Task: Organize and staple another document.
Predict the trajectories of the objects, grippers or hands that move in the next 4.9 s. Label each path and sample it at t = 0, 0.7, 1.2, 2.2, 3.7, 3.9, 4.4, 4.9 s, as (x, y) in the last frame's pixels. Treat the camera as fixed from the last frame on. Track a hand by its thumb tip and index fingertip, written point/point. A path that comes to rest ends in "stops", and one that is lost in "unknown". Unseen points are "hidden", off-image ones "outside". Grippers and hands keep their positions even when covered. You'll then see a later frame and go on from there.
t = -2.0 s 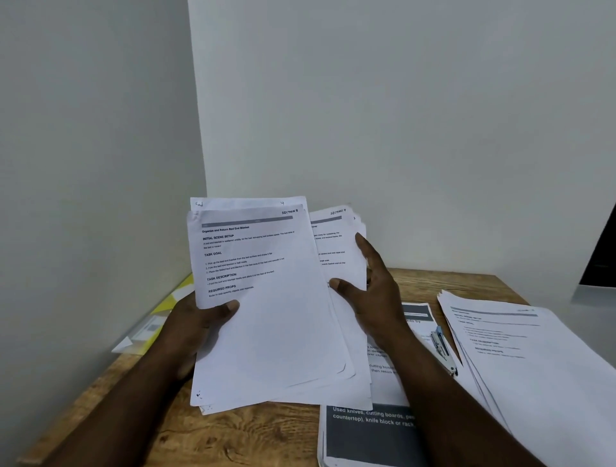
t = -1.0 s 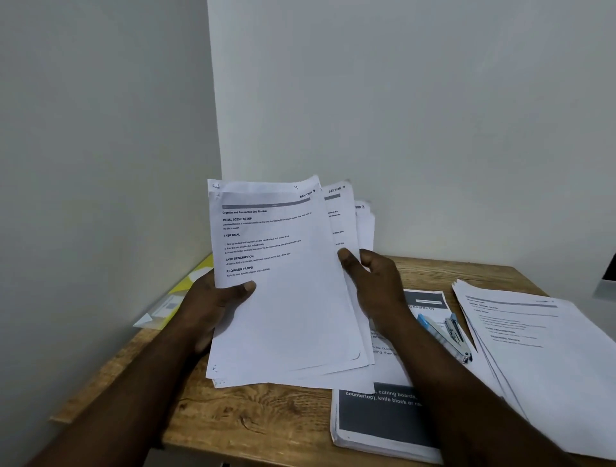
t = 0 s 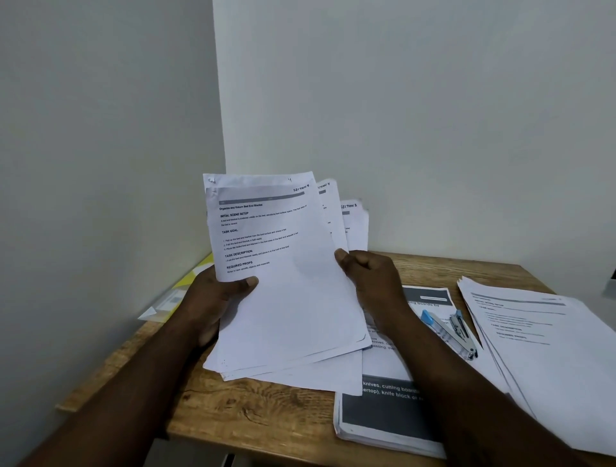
stack of printed pages: (287, 281) (282, 277) (277, 270) (282, 270) (289, 277) stops
left hand: (254, 283)/(256, 259) (250, 281)/(247, 257) stops
right hand: (333, 247)/(349, 281) (337, 251)/(339, 261) (344, 248)/(360, 228) (360, 243)/(377, 234) (359, 251)/(363, 247) (360, 250)/(364, 246) (368, 241)/(368, 247) (352, 254)/(359, 245)

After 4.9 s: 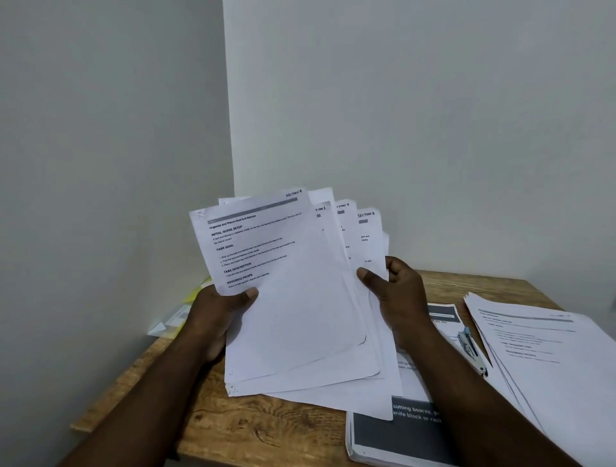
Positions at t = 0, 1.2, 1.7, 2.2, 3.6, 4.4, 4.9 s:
stack of printed pages: (298, 299) (300, 297) (300, 301) (300, 299) (302, 298) (290, 297) (278, 323)
printed sheet with bullet list and signature line: hidden hidden hidden hidden hidden (420, 241) (365, 269)
left hand: (255, 295)/(253, 273) (256, 298)/(258, 277) (263, 299)/(262, 276) (259, 300)/(262, 275) (262, 297)/(264, 276) (254, 299)/(255, 280) (268, 303)/(268, 289)
right hand: (359, 272)/(366, 262) (365, 270)/(370, 255) (364, 268)/(376, 242) (350, 271)/(359, 286) (355, 267)/(356, 275) (464, 247)/(468, 254) (409, 257)/(404, 261)

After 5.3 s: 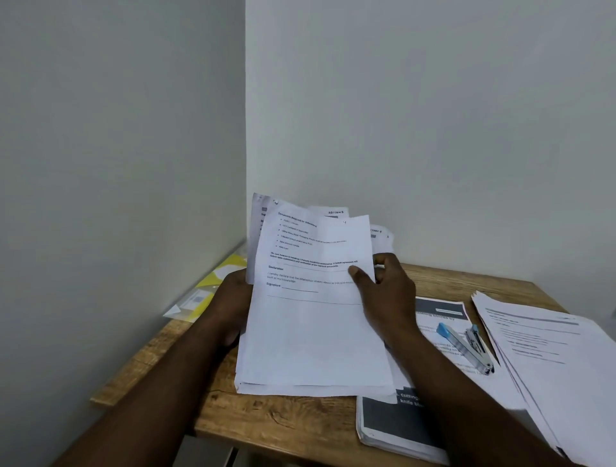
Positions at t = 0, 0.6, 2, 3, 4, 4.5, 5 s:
stack of printed pages: (308, 303) (313, 299) (311, 299) (308, 296) (289, 293) (303, 310) (306, 311)
printed sheet with bullet list and signature line: (316, 294) (322, 292) (302, 275) (304, 277) (282, 269) (267, 246) (268, 242)
printed task sheet with gray header: hidden hidden hidden (387, 243) (392, 256) (327, 290) (322, 291)
left hand: (282, 288)/(282, 285) (271, 287)/(281, 276) (276, 281)/(281, 264) (274, 281)/(277, 268) (263, 272)/(261, 265) (275, 268)/(280, 275) (272, 260)/(280, 277)
right hand: (354, 267)/(367, 265) (354, 266)/(365, 268) (376, 255)/(374, 247) (408, 251)/(408, 259) (452, 249)/(454, 253) (382, 259)/(399, 255) (371, 261)/(389, 256)

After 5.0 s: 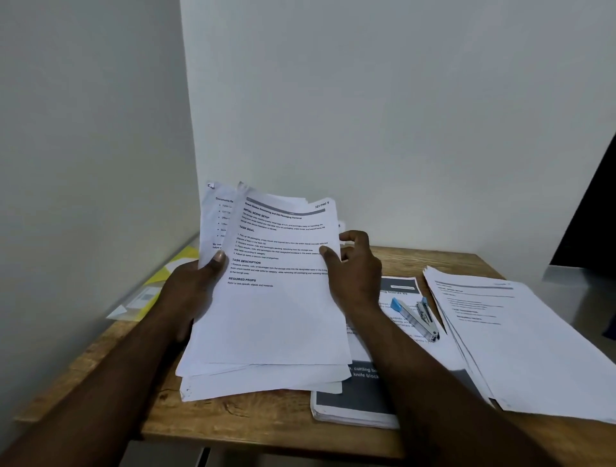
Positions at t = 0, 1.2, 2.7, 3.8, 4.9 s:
stack of printed pages: (262, 299) (241, 303) (248, 270) (258, 272) (264, 287)
printed sheet with bullet list and signature line: (217, 231) (232, 268) (229, 207) (205, 205) hidden
printed task sheet with gray header: (277, 277) (323, 265) (282, 313) (281, 290) (259, 273)
left hand: (222, 249)/(233, 267) (217, 249)/(227, 261) (215, 275)/(222, 260) (210, 249)/(227, 249) (227, 267)/(228, 256)
right hand: (325, 245)/(342, 238) (366, 243)/(373, 249) (308, 268)/(316, 265) (312, 254)/(327, 254) (303, 250)/(319, 261)

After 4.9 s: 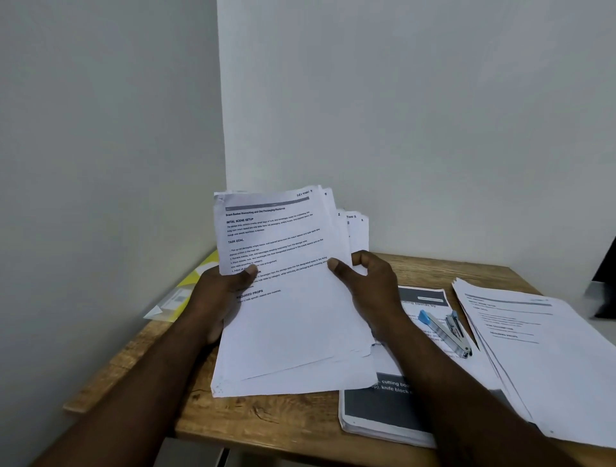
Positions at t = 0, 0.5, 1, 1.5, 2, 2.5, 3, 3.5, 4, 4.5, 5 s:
stack of printed pages: (291, 294) (294, 290) (288, 289) (288, 289) (288, 288) (292, 298) (282, 292) (282, 289) (290, 304) (291, 311) (296, 308)
printed task sheet with gray header: (287, 279) (286, 275) (279, 273) (278, 276) (278, 274) (288, 281) (279, 279) (279, 280) (238, 224) hidden hidden
printed task sheet with gray header: hidden hidden hidden hidden hidden (360, 211) (402, 233) (403, 220) (302, 282) (291, 292) (297, 292)
left hand: (256, 272)/(257, 261) (253, 269)/(254, 257) (250, 270)/(249, 255) (250, 271)/(250, 256) (251, 270)/(251, 255) (258, 274)/(261, 260) (248, 272)/(244, 259) (245, 270)/(243, 264) (244, 274)/(247, 279) (232, 236)/(262, 253) (258, 276)/(265, 270)
right hand: (331, 257)/(346, 269) (339, 255)/(347, 262) (358, 251)/(349, 243) (351, 253)/(376, 227) (348, 251)/(356, 250) (364, 245)/(354, 246) (444, 235)/(435, 247) (443, 227)/(431, 242) (340, 254)/(359, 269) (331, 262)/(348, 272) (343, 250)/(355, 262)

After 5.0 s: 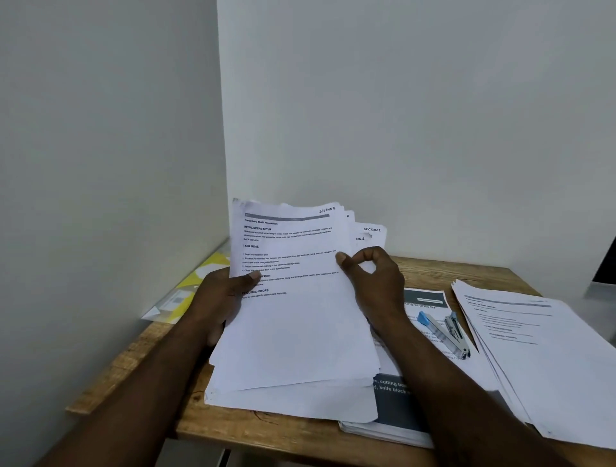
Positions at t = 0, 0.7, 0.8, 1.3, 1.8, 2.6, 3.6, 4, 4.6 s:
stack of printed pages: (296, 310) (296, 299) (297, 297) (297, 297) (279, 286) (290, 308) (294, 310) (293, 295) (296, 289)
printed task sheet with gray header: (296, 294) (291, 282) (292, 281) (290, 282) (272, 277) hidden hidden hidden hidden
printed task sheet with gray header: hidden hidden hidden hidden (388, 228) (309, 298) (294, 294) (290, 283) (289, 281)
left hand: (259, 278)/(265, 272) (252, 272)/(256, 264) (252, 273)/(257, 266) (252, 274)/(256, 267) (231, 266)/(232, 262) (262, 280)/(263, 275) (259, 272)/(264, 272) (251, 272)/(255, 265) (247, 272)/(248, 264)
right hand: (342, 252)/(354, 264) (351, 248)/(355, 253) (354, 248)/(358, 257) (365, 249)/(356, 243) (404, 240)/(435, 219) (345, 261)/(364, 233) (331, 267)/(351, 258) (346, 270)/(344, 269) (353, 264)/(360, 254)

